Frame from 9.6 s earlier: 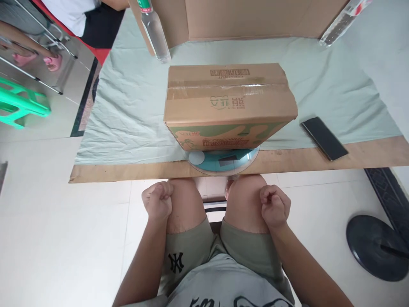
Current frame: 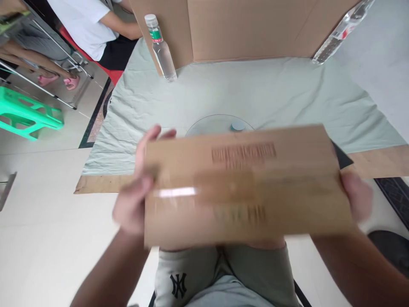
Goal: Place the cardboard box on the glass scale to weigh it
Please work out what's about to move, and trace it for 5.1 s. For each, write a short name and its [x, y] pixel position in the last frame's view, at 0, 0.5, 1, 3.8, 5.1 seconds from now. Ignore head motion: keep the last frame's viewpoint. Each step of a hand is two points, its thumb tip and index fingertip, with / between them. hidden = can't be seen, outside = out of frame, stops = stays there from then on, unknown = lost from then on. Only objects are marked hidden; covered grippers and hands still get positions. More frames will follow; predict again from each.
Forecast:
brown cardboard box with green print: [246, 186] [229, 116] [229, 114] [241, 276] [242, 199]
left hand: [151, 200]/[154, 148] [168, 99]/[175, 84] unknown

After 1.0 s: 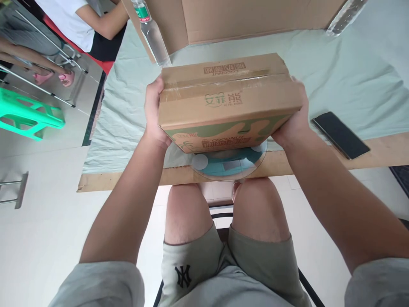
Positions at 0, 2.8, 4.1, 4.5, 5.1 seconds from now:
brown cardboard box with green print: [229, 101] [245, 263] [245, 190] [227, 107] [225, 104]

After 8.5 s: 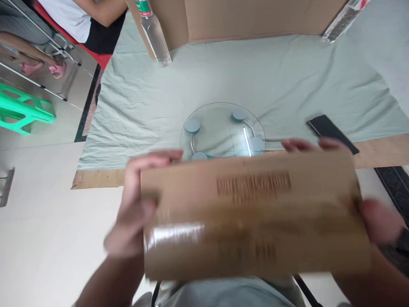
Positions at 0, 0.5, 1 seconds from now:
brown cardboard box with green print: [252, 215] [239, 152] [228, 104]

